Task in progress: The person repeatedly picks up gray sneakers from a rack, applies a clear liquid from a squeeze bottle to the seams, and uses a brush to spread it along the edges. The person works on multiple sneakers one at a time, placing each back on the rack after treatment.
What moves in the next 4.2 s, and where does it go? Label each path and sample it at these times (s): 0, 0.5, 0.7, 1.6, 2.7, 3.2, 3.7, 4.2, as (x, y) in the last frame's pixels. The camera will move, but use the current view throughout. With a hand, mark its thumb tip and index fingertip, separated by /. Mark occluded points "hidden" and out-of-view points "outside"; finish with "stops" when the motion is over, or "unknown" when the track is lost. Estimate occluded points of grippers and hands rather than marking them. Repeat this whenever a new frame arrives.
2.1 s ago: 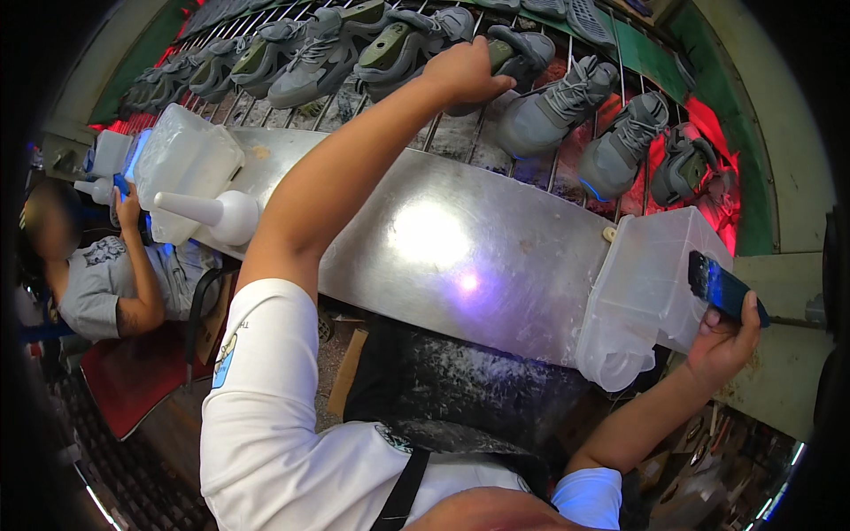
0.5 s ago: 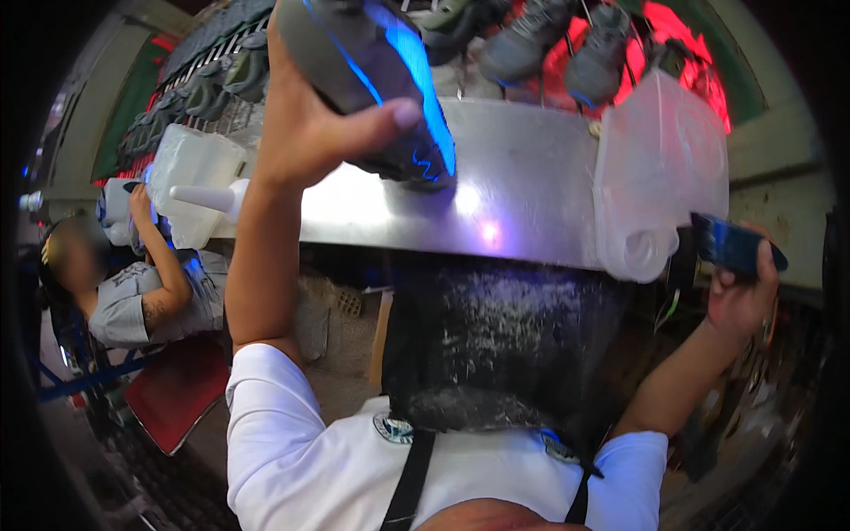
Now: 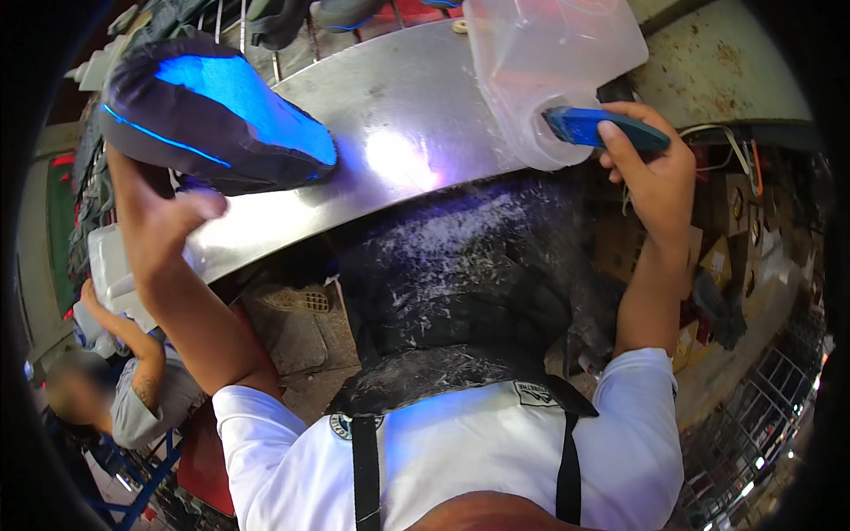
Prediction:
blue-green handled brush: (604, 129) (591, 143) (593, 124) (597, 136) (434, 293) (438, 249) (442, 181) (443, 127)
gray sneaker: (215, 119) (205, 132) (196, 143) (212, 185) (339, 247) stops
left hand: (232, 190)/(176, 87) (254, 170)/(189, 103) (264, 166)/(184, 108) (243, 185)/(214, 146) (351, 252)/(295, 280) (345, 251)/(288, 292) (350, 267)/(292, 317) (342, 326)/(321, 314)
right hand: (604, 127)/(606, 111) (583, 136)/(592, 125) (582, 121)/(594, 107) (594, 138)/(592, 124) (465, 295)/(435, 252) (447, 249)/(431, 218) (442, 188)/(432, 167) (429, 139)/(431, 114)

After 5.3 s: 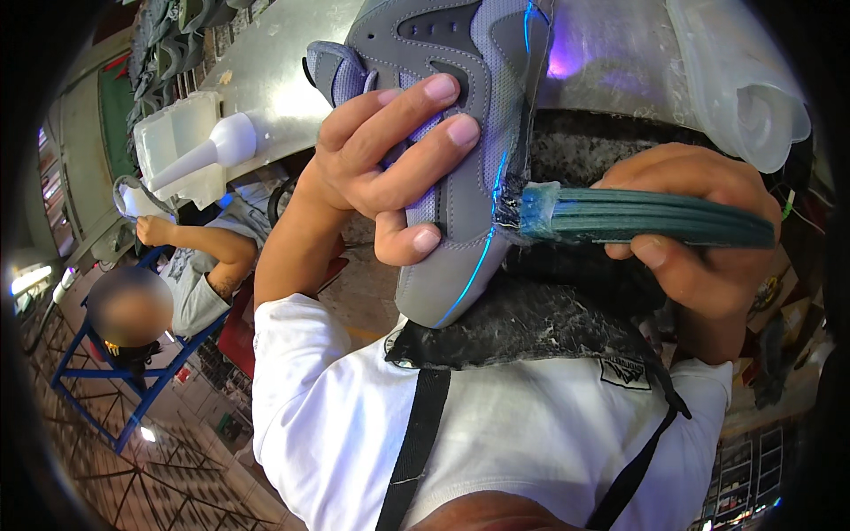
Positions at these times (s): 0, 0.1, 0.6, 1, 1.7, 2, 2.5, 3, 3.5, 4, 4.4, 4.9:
blue-green handled brush: (635, 216) (637, 231) (645, 306) (644, 384) (742, 506) hidden hidden hidden hidden (708, 46) (671, 63) (709, 12)
gray sneaker: (452, 146) (453, 148) (480, 166) (504, 168) (619, 83) (677, 23) outside outside outside outside outside outside
left hand: (462, 166)/(440, 241) (460, 166)/(444, 235) (466, 147)/(476, 141) (478, 118)/(480, 109) (553, 64)/outside unknown
right hand: (646, 243)/(630, 199) (649, 258)/(638, 208) (649, 331)/(660, 277) (642, 414)/(673, 356) unknown

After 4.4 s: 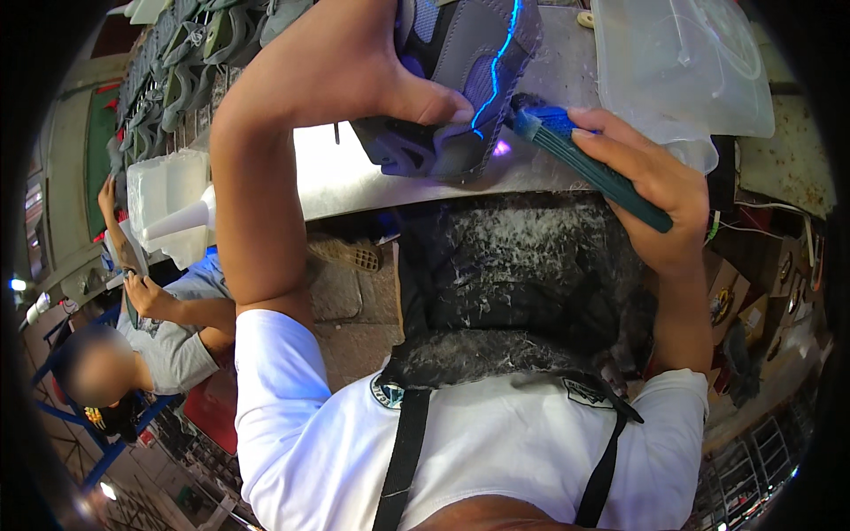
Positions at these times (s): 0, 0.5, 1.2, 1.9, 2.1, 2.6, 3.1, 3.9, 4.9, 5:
blue-green handled brush: (584, 157) (611, 118) (707, 180) (701, 185) (708, 193) (645, 174) (669, 261) (651, 311) (673, 313) (685, 314)
gray sneaker: (458, 80) (442, 75) (331, 89) (328, 102) (376, 102) (475, 203) (466, 210) (474, 207) (474, 210) (471, 202)
left hand: (459, 114)/outside (450, 120)/outside (395, 199)/(333, 129) (384, 199)/(319, 122) (382, 195)/(295, 58) (424, 233)/(436, 65) (423, 264)/(436, 77) (433, 233)/(441, 64) (422, 192)/(439, 61) (415, 175)/(432, 56)
right hand: (599, 173)/(587, 129) (616, 138)/(594, 90) (708, 186)/(710, 169) (701, 191)/(702, 171) (728, 196)/(716, 188) (674, 247)/(650, 179) (671, 291)/(686, 220) (652, 333)/(657, 284) (679, 346)/(678, 284) (692, 351)/(687, 279)

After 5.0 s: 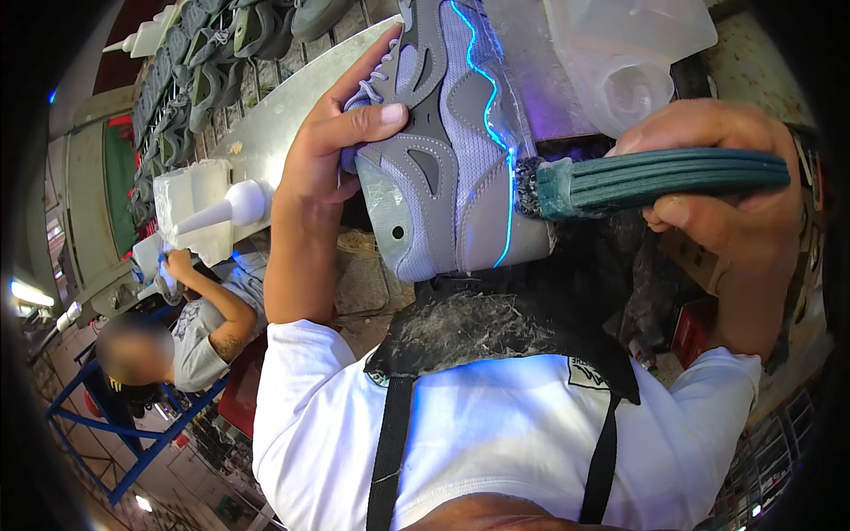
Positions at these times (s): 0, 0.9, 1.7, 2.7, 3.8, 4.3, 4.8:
blue-green handled brush: (651, 179) (698, 89) (686, 32) (713, 75) (696, 134) outside outside
gray sneaker: (452, 139) (451, 100) (434, 97) (372, 112) outside outside outside
left hand: (394, 114)/(404, 34) (362, 79)/(410, 61) (406, 142)/(479, 152) (389, 96)/(446, 82) outside (416, 39)/(425, 7) (433, 162)/(418, 150)
right hand: (673, 216)/(641, 146) (676, 87)/(614, 26) (669, 55)/(630, 17) (732, 108)/(721, 80) (701, 160)/(710, 140) unknown

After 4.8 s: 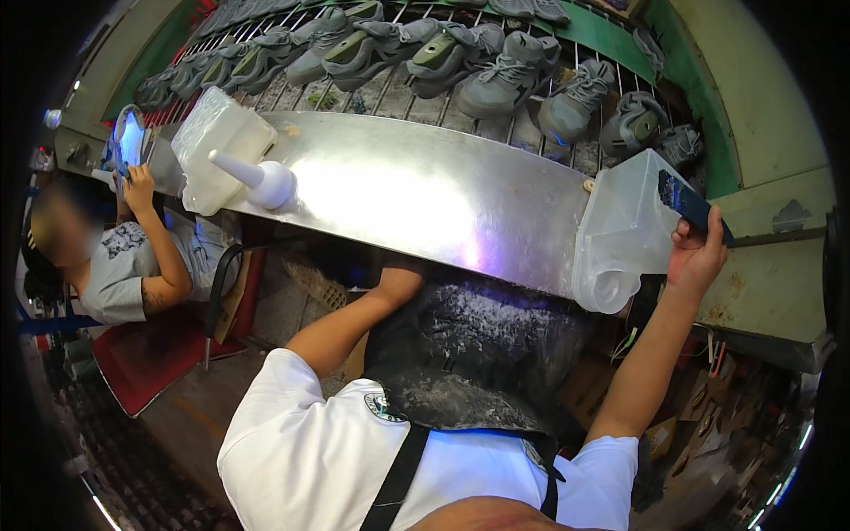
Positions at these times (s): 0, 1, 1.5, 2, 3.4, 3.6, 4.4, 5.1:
blue-green handled brush: (693, 207) (705, 239) (694, 237) (624, 296) (564, 324) (535, 259) (538, 303) (563, 266)
gray sneaker: (372, 50) (384, 43) (384, 27) (444, 136) (441, 269) stops
left hand: (426, 265)/(420, 247) (417, 56)/(423, 14) (408, 33)/outside (460, 206)/(474, 162) (428, 287)/(451, 244) (459, 291)/(464, 287) (448, 296)/(450, 294) (445, 301)/(458, 313)
right hand: (717, 209)/(705, 210) (734, 245)/(712, 230) (727, 243)/(706, 221) (617, 299)/(629, 285) (593, 324)/(571, 310) (550, 281)/(537, 259) (534, 311)/(544, 297) (551, 266)/(557, 253)

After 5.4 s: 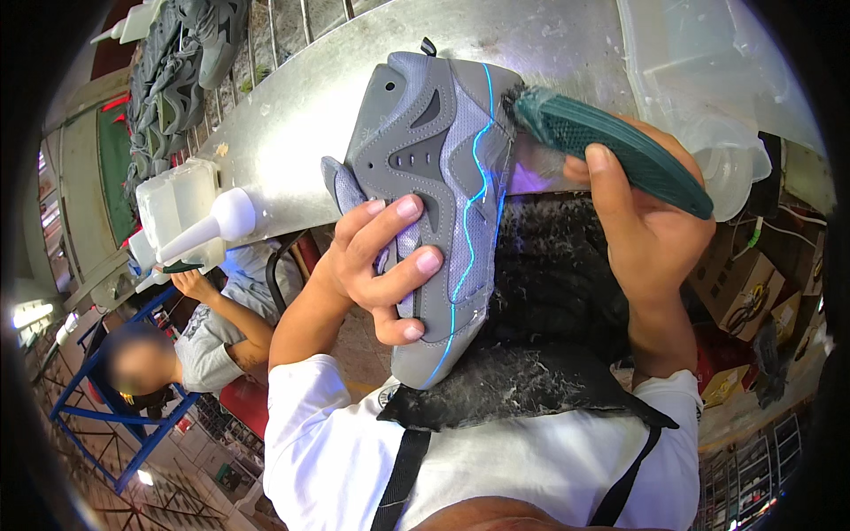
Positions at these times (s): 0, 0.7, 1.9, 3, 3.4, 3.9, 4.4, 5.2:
blue-green handled brush: (611, 146) (571, 279) (599, 280) (570, 414) (604, 359) (661, 366) (619, 474) outside
gray sneaker: (432, 206) (436, 213) (432, 225) (440, 269) (463, 270) (475, 277) (488, 278) (614, 195)
left hand: (436, 274)/(417, 334) (435, 275)/(430, 326) (428, 284)/(430, 326) (440, 278)/(456, 279) (454, 231)/(445, 220) (462, 234)/(465, 231) (470, 223)/(486, 206) (524, 196)/(641, 27)
right hand: (594, 155)/(601, 125) (555, 293)/(574, 255) (585, 294)/(588, 271) (557, 411)/(567, 388) (592, 387)/(603, 334) (662, 395)/(665, 357) (604, 504)/(633, 440) unknown

